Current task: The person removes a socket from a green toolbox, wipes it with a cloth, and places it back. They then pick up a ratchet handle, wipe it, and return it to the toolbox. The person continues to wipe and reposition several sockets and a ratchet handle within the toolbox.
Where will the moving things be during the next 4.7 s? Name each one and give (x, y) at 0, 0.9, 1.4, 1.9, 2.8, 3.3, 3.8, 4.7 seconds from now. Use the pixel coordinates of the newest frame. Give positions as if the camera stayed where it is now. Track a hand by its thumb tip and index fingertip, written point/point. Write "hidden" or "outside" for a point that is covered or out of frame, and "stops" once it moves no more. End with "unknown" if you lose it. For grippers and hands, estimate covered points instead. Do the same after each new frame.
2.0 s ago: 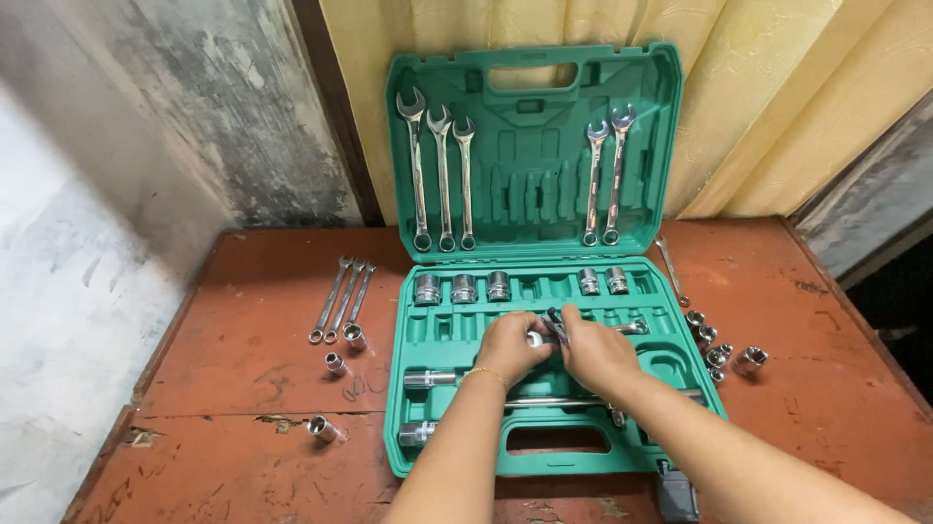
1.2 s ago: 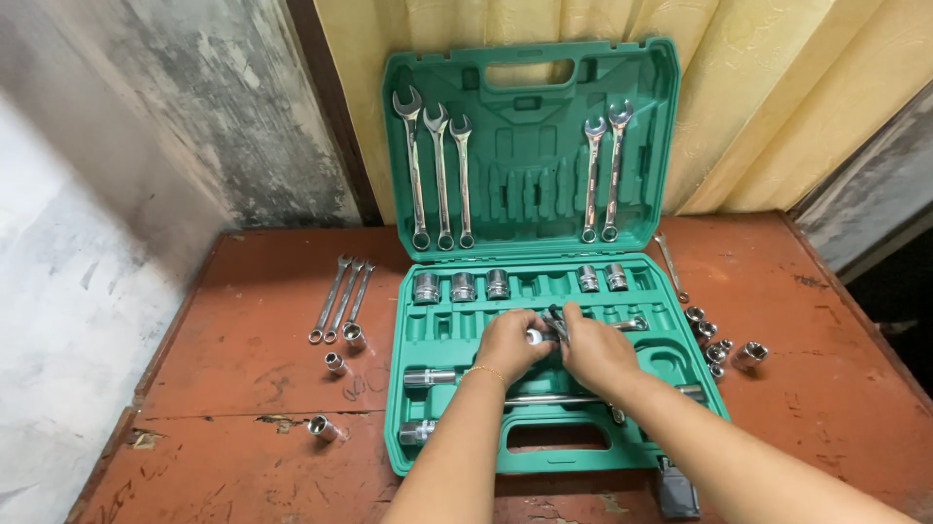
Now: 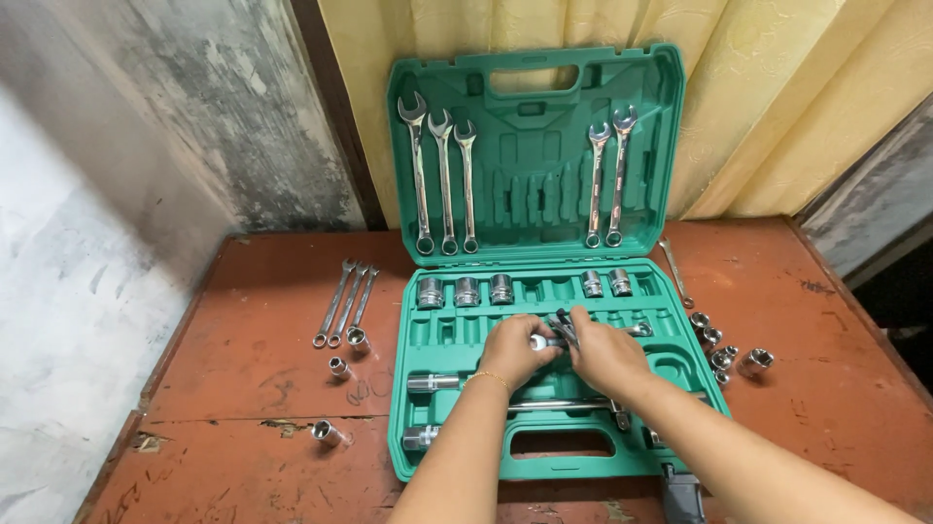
small gray cloth: (564, 329) (589, 326) (633, 318) (641, 319) (622, 323) (659, 312) (663, 318) (672, 313)
right hand: (571, 345)/(579, 333) (596, 345)/(599, 332) (640, 339)/(645, 328) (640, 335)/(648, 327) (631, 344)/(629, 327) (656, 325)/(663, 301) (663, 333)/(669, 319) (658, 322)/(672, 316)

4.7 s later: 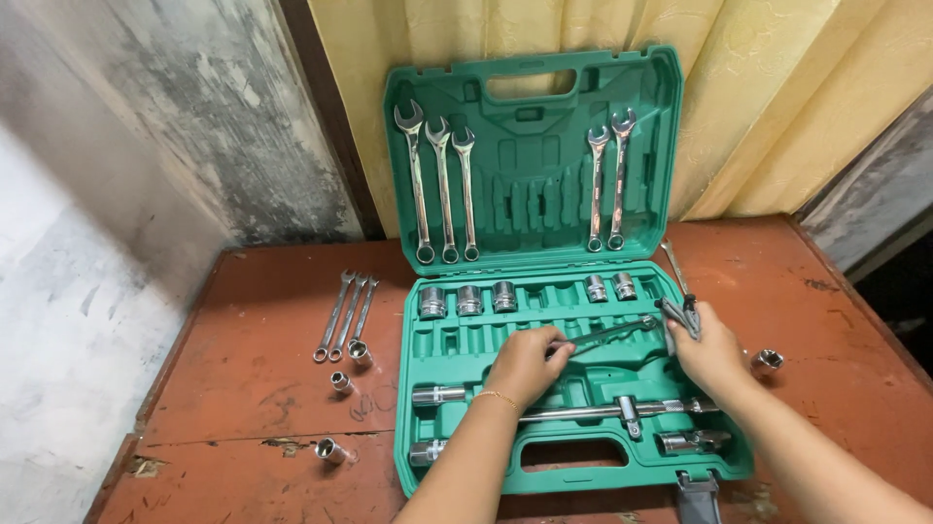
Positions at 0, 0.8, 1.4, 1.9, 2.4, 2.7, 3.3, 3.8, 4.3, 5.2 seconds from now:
small gray cloth: (679, 317) (645, 309) (652, 304) (660, 304) (644, 316) (594, 325) (643, 311) (569, 327) (606, 319) (593, 325)
right hand: (665, 326)/(679, 320) (645, 322)/(650, 314) (648, 315)/(661, 308) (660, 316)/(675, 309) (667, 326)/(665, 323) (607, 343)/(611, 330) (649, 330)/(658, 315) (577, 342)/(581, 331) (613, 338)/(616, 324) (601, 340)/(600, 323)

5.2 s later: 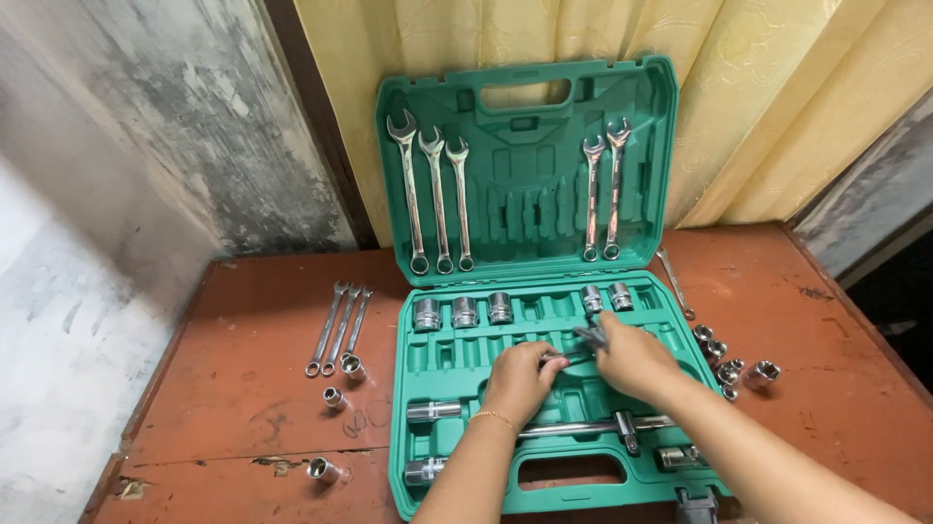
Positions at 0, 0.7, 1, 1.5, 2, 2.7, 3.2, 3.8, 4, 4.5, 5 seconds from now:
small gray cloth: (592, 336) (631, 325) (564, 342) (634, 327) (568, 340) (570, 339) (631, 324) (596, 335) (639, 325) (649, 314) (651, 323)
right hand: (600, 352)/(599, 335) (639, 348)/(645, 331) (573, 358)/(573, 348) (640, 344)/(647, 331) (577, 356)/(575, 340) (582, 356)/(581, 340) (641, 341)/(645, 325) (606, 349)/(604, 335) (649, 340)/(651, 328) (650, 328)/(656, 316) (656, 343)/(663, 326)

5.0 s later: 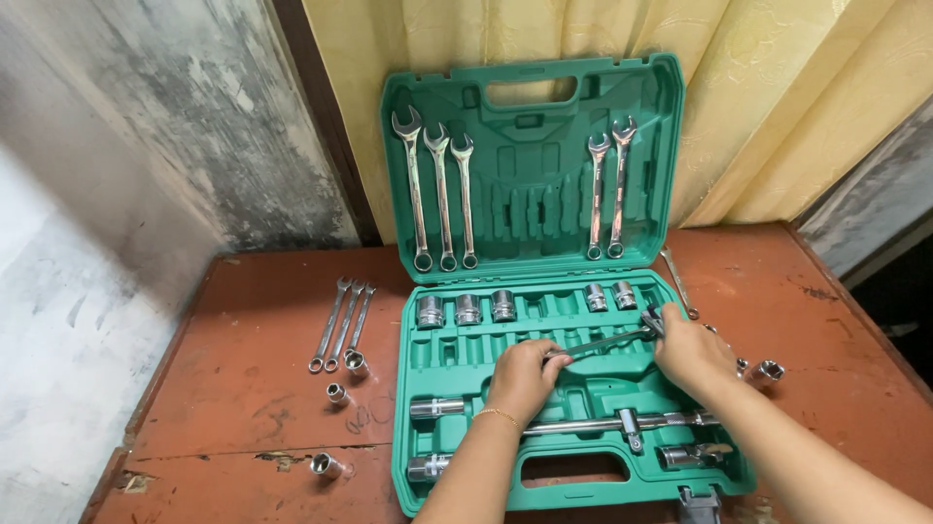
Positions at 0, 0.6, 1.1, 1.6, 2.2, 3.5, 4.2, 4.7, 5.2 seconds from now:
small gray cloth: (653, 322) (663, 321) (573, 341) (619, 324) (634, 324) (576, 335) (608, 330) (633, 330) (643, 329)
right hand: (658, 342)/(665, 325) (658, 336)/(673, 330) (578, 355)/(582, 346) (625, 344)/(629, 324) (641, 345)/(647, 327) (589, 354)/(588, 339) (616, 350)/(619, 331) (637, 348)/(643, 335) (644, 346)/(652, 337)

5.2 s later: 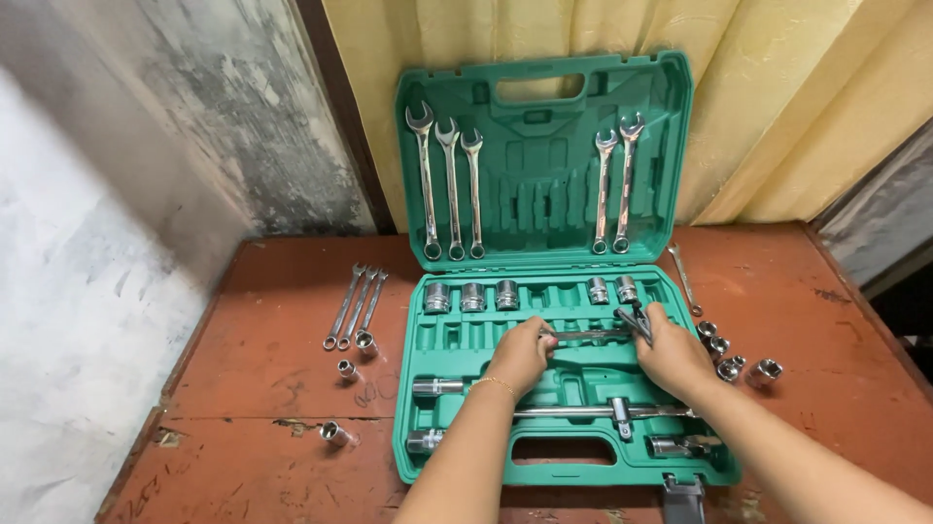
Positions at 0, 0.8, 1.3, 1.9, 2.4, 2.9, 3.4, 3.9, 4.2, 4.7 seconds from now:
small gray cloth: (636, 323) (640, 316) (644, 329) (645, 330) (644, 330) (646, 330) (647, 331) (576, 332) (619, 329) (668, 327)
right hand: (637, 339)/(644, 331) (643, 327)/(653, 322) (644, 341)/(653, 335) (646, 341)/(660, 338) (644, 342)/(655, 334) (642, 341)/(653, 331) (643, 341)/(660, 339) (579, 346)/(585, 339) (624, 346)/(623, 338) (672, 343)/(674, 332)

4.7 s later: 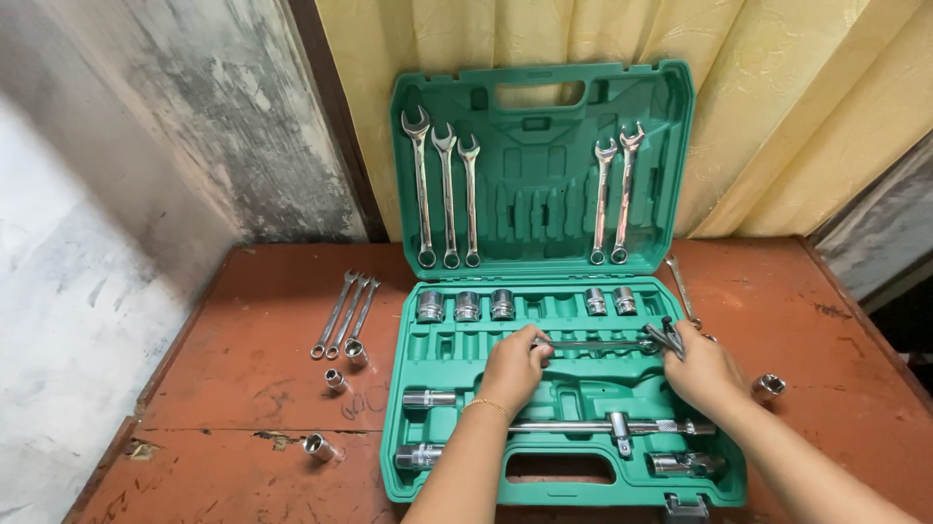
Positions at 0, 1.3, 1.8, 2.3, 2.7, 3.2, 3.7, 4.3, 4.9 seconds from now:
small gray cloth: (666, 338) (623, 339) (635, 339) (585, 342) (632, 330) (623, 331) (588, 328) (641, 323) (595, 337)
left hand: (549, 348)/(551, 346) (549, 350)/(552, 346) (550, 339)/(559, 355) (552, 337)/(562, 363) (570, 327)/(566, 350) (567, 335)/(563, 362) (570, 328)/(570, 358) (567, 347)/(572, 347) (579, 359)/(550, 330)
right hand: (670, 354)/(672, 343) (635, 362)/(638, 346) (639, 361)/(647, 348) (587, 359)/(590, 350) (632, 344)/(636, 336) (624, 346)/(628, 334) (591, 345)/(593, 333) (635, 339)/(641, 331) (590, 355)/(593, 343)

